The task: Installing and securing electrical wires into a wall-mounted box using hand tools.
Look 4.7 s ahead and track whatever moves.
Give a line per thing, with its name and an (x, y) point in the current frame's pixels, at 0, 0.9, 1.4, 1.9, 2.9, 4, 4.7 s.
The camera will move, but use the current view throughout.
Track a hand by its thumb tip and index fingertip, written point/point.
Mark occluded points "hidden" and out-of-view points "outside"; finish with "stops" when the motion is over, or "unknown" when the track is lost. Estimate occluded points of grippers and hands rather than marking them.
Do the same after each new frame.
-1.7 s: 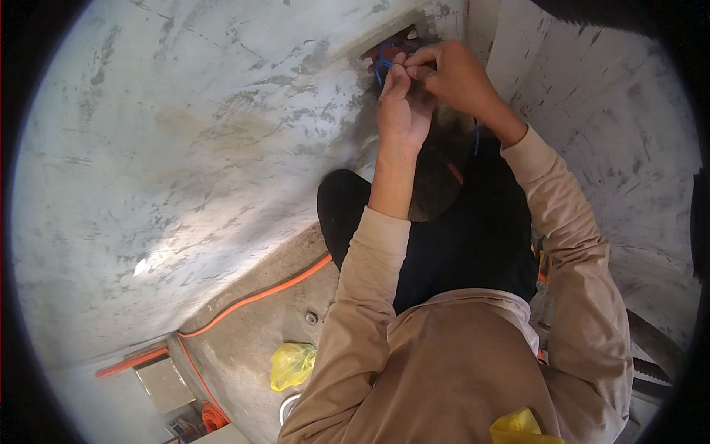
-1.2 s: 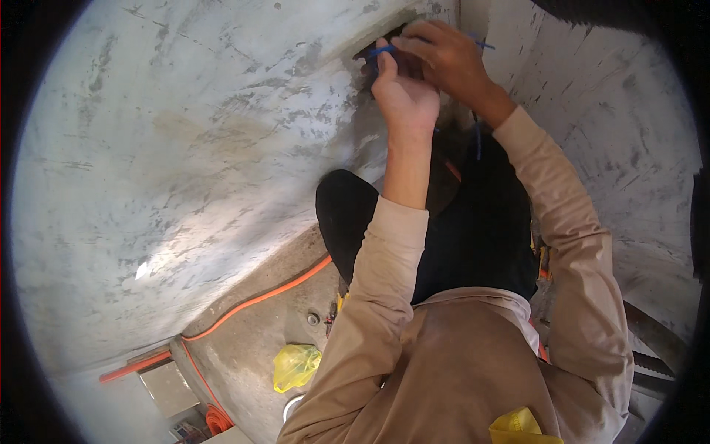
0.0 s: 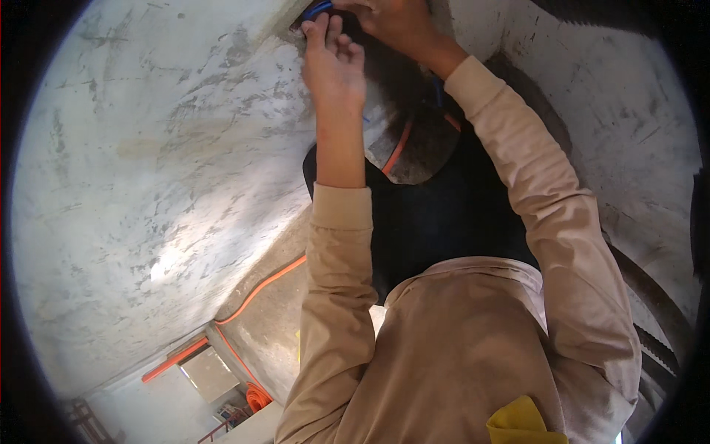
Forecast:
blue electrical wires: (318, 9) (322, 10) (330, 6) (317, 6) (318, 14) (292, 29) (308, 27)
left hand: (317, 22)/(324, 17) (317, 11)/outside (315, 27)/(328, 14) (310, 12)/outside (331, 23)/(319, 11) (322, 67)/(319, 66) (413, 207)/(409, 183)
right hand: (353, 7)/(349, 5) (349, 22)/(338, 12) (359, 17)/(336, 5) (353, 17)/(331, 4) (346, 14)/(336, 2) (320, 18)/(321, 9) (329, 14)/(320, 2)

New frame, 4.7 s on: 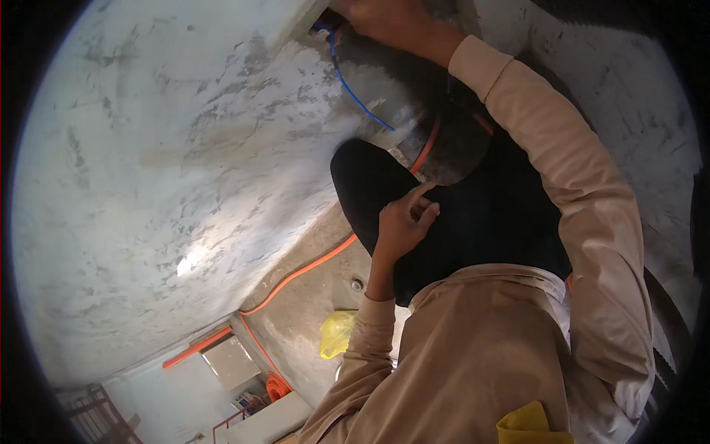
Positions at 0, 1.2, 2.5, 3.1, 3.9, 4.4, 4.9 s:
blue electrical wires: (326, 29) (402, 49) (392, 55) (399, 59) stops
yellow-handled knife: hidden hidden (572, 191) (544, 82) (427, 61) stops
left hand: (438, 212)/(435, 186) (409, 126)/(409, 113) (391, 91)/(394, 83) (403, 77)/(409, 76) (407, 77)/(418, 76) (431, 63)/(427, 89) (434, 62)/(425, 94)
right hand: (346, 17)/(335, 4) (405, 64)/(405, 62) (574, 204)/(574, 199) (547, 99)/(537, 88) (426, 71)/(441, 62) (432, 65)/(429, 50) (434, 66)/(427, 51)

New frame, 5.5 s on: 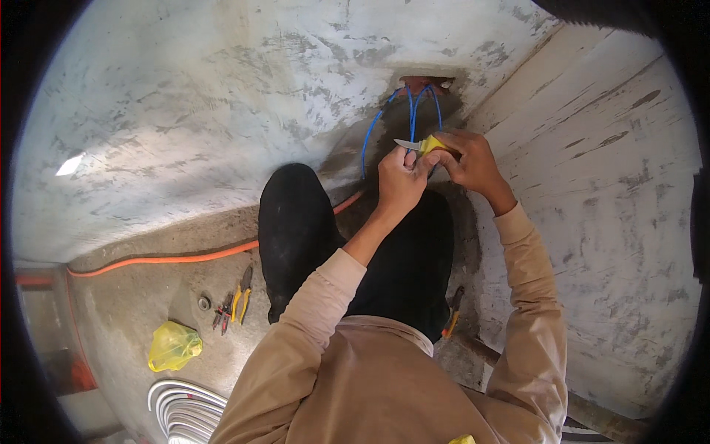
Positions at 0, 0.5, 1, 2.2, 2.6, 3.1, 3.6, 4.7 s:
blue electrical wires: (413, 131) (414, 128) (417, 129) (411, 123) (388, 110) (386, 104) (389, 104) (375, 95)
yellow-handled knife: (433, 145) (437, 142) (436, 145) (437, 119) (451, 164) (381, 122) (377, 125) (369, 115)
left hand: (437, 153)/(418, 155) (438, 154)/(416, 160) (439, 158)/(410, 165) (407, 143)/(412, 147) (380, 123)/(387, 130) (390, 129)/(373, 136) (401, 136)/(366, 138) (387, 125)/(354, 134)
right hand: (432, 158)/(435, 140) (439, 154)/(442, 134) (437, 154)/(441, 135) (420, 124)/(427, 127) (430, 169)/(430, 172) (397, 132)/(373, 132) (379, 135)/(365, 137) (371, 125)/(362, 112)

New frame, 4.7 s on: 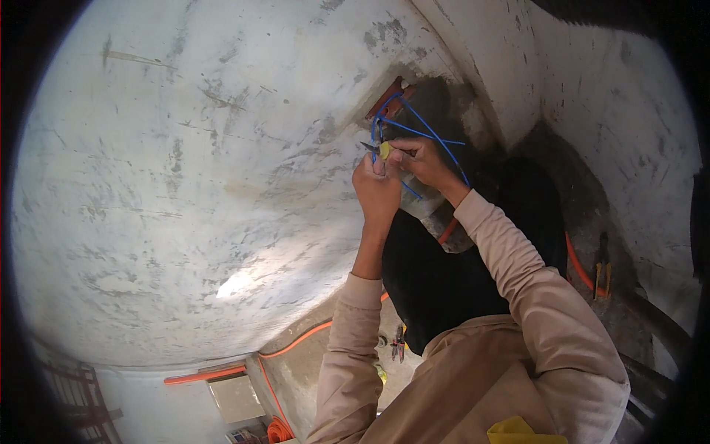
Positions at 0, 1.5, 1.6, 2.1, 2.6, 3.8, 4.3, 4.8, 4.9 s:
blue electrical wires: (374, 135) (423, 134) (424, 134) (422, 136) (424, 133) (411, 131) (382, 141) stops
yellow-handled knife: (386, 150) (428, 140) (428, 140) (427, 140) (427, 135) (417, 134) (429, 173) (418, 173) (418, 173)
left hand: (397, 151)/(380, 176) (440, 142)/(452, 168) (442, 142)/(453, 170) (440, 140)/(452, 174) (439, 138)/(453, 166) (409, 158)/(419, 157) (380, 160)/(390, 163) stops
right hand: (389, 158)/(383, 149) (429, 137)/(442, 132) (428, 137)/(441, 132) (428, 136)/(439, 130) (434, 135)/(446, 121) (409, 143)/(418, 139) (419, 173)/(424, 190) (412, 170)/(419, 194) (412, 170)/(420, 193)

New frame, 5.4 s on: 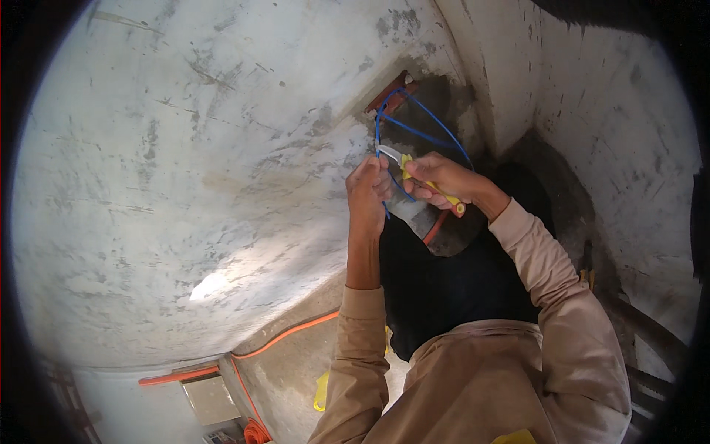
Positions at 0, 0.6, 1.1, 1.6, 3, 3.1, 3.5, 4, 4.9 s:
blue electrical wires: (377, 140) (383, 136) (393, 135) (397, 141) (364, 132) (384, 129) (402, 161) stops
yellow-handled knife: (413, 171) (415, 143) (430, 143) (431, 148) (551, 209) (568, 256) hidden hidden hidden
yellow-handled pliers: (384, 330) (384, 330) (384, 330) hidden hidden hidden hidden (383, 320) (336, 318)
left hand: (373, 157)/(384, 163) (384, 152)/(395, 158) (399, 151)/(411, 157) (416, 135)/(422, 164) (344, 145)/(349, 141) (359, 143)/(364, 138) (367, 169)/(369, 161) (397, 323)/(383, 319) (343, 331)/(345, 305)
right hand: (407, 163)/(413, 191) (408, 156)/(417, 148) (423, 150)/(439, 166) (439, 159)/(445, 160) (547, 223)/(555, 212) (563, 264)/(571, 254) (582, 269)/(589, 262) (593, 206)/(596, 203) (398, 347)/(399, 307)

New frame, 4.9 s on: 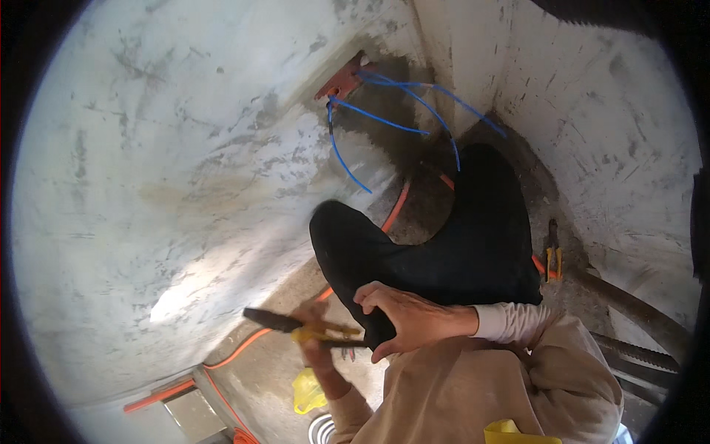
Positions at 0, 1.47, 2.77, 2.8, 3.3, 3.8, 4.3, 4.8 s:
blue electrical wires: (408, 91) (319, 131) (316, 127) (317, 127) (319, 124) (322, 124) (335, 121) (346, 125)
yellow-handled pliers: (302, 330) (403, 177) (390, 164) (391, 164) (399, 156) (399, 158) (408, 172) (415, 170)
left hand: (312, 340)/(308, 311) (311, 150)/(313, 138) (306, 151)/(303, 135) (306, 151)/(305, 135) (313, 149)/(312, 134) (340, 140)/(328, 126) (365, 138)/(346, 130) (380, 154)/(356, 131)
right hand: (373, 351)/(367, 310) (403, 210)/(389, 178) (400, 200)/(374, 184) (400, 200)/(374, 184) (393, 185)/(382, 160) (404, 180)/(403, 169) (401, 204)/(409, 195) (417, 194)/(417, 179)

